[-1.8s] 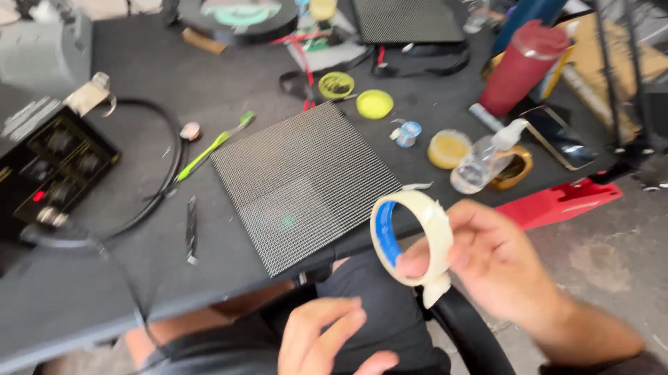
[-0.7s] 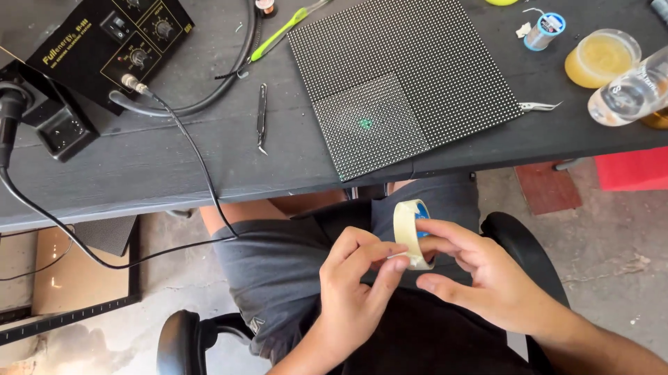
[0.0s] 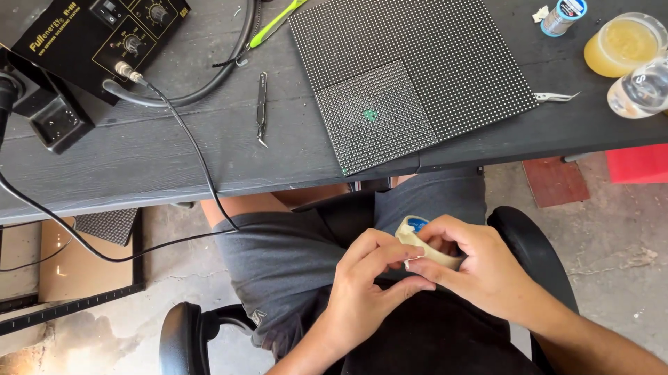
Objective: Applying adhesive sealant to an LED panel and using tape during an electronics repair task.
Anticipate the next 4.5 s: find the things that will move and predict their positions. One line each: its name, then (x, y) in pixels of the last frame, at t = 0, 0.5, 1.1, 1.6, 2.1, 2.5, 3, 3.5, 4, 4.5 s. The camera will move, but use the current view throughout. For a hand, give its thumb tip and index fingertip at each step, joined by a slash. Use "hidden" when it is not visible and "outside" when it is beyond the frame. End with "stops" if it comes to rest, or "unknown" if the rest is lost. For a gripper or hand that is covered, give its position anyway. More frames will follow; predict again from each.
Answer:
roll of masking tape: (426, 242) (426, 236) (414, 242) (416, 242) (411, 257) (405, 245) (405, 232) (418, 238) (419, 226) (418, 222)
small scrap of masking tape: hidden hidden hidden (402, 243) (351, 237) (269, 199) (315, 222) (446, 103) (558, 2) outside
left hand: (430, 283)/(419, 255) (403, 247)/(405, 252) (412, 262)/(398, 240) (407, 260)/(405, 256) (345, 241)/(349, 244) (264, 202)/(267, 198) (307, 230)/(310, 229) (462, 160)/(467, 158) (519, 0)/(536, 1) (579, 120)/(531, 124)
right hand: (410, 267)/(415, 253) (421, 260)/(416, 246) (415, 257)/(409, 257) (413, 255)/(410, 263) (414, 250)/(405, 259) (413, 243)/(399, 244) (416, 232)/(403, 230) (418, 234)/(408, 236) (418, 224)/(409, 226) (421, 221)/(409, 211)

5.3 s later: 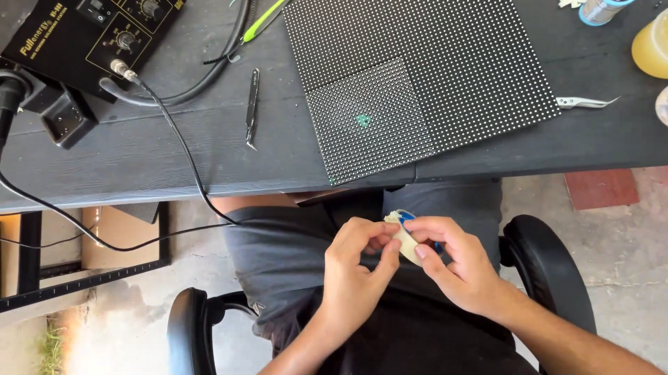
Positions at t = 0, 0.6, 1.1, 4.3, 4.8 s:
left hand: (396, 243)/(396, 230) (386, 248)/(381, 242) (397, 257)/(406, 245) unknown

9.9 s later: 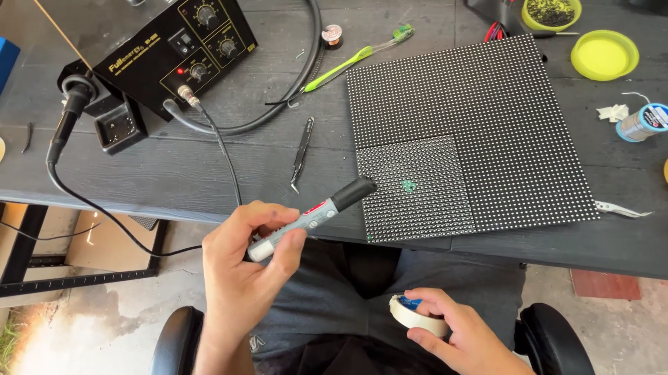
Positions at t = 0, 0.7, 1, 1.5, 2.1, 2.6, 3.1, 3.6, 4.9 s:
roll of masking tape: (420, 315) (416, 314) (416, 314) (412, 327) (403, 353) (433, 340) (446, 337) (454, 336) hidden
grey permanent marker: (303, 223) (279, 253) (274, 320) outside outside (369, 346) (393, 370) (398, 319) (405, 324)
black marker cap: (354, 193) (336, 226) (342, 328) outside outside (485, 354) (496, 349) (496, 349) hidden
left hand: (298, 232)/(290, 219) (277, 252)/(278, 242) (262, 330)/(278, 307) outside outside (400, 343)/(403, 315) (414, 372)/(424, 336) (434, 328)/(427, 321) (440, 329)/(431, 324)
right hand: (412, 333)/(407, 297) (413, 332)/(406, 298) (412, 342)/(406, 299) outside outside (497, 361)/(479, 373) (508, 354)/(488, 369) (502, 353)/(487, 368) unknown

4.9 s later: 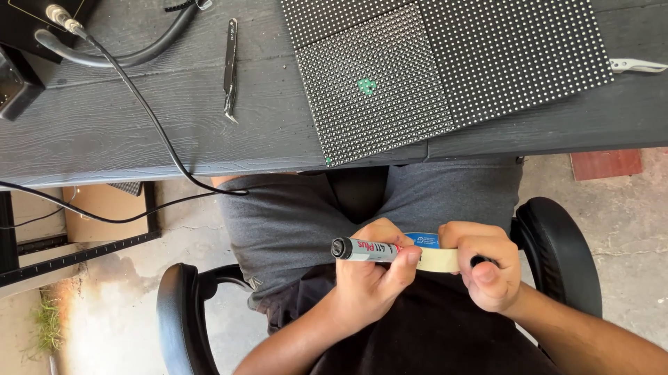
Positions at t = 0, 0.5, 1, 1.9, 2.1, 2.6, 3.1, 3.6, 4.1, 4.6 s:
grey permanent marker: (374, 251) (370, 250) (374, 260) (381, 256) (379, 257) (380, 262) (384, 262) (375, 258) (356, 214) (349, 253)
left hand: (412, 250)/(404, 245) (410, 251)/(400, 246) (417, 259)/(407, 252) (426, 254)/(413, 250) (422, 254)/(412, 254) (427, 258)/(413, 254) (429, 258)/(416, 253) (422, 259)/(417, 254) (379, 210)/(388, 209) (388, 250)/(388, 241)

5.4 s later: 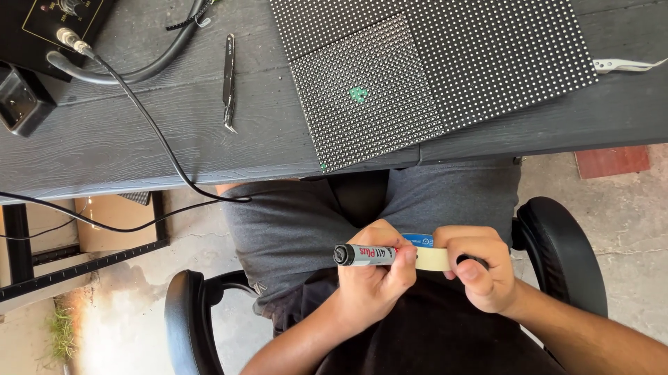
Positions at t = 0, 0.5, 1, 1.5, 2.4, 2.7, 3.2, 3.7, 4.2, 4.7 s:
grey permanent marker: (371, 255) (375, 255) (375, 261) (382, 263) (388, 266) (390, 266) (396, 268) (387, 270) (388, 258) (395, 258)
left hand: (410, 249)/(402, 248) (413, 248)/(405, 249) (413, 259)/(409, 249) (422, 253)/(413, 253) (426, 257)/(416, 254) (427, 257)/(419, 254) (436, 262)/(425, 254) (428, 263)/(421, 258) (427, 254)/(420, 248) (432, 254)/(424, 252)

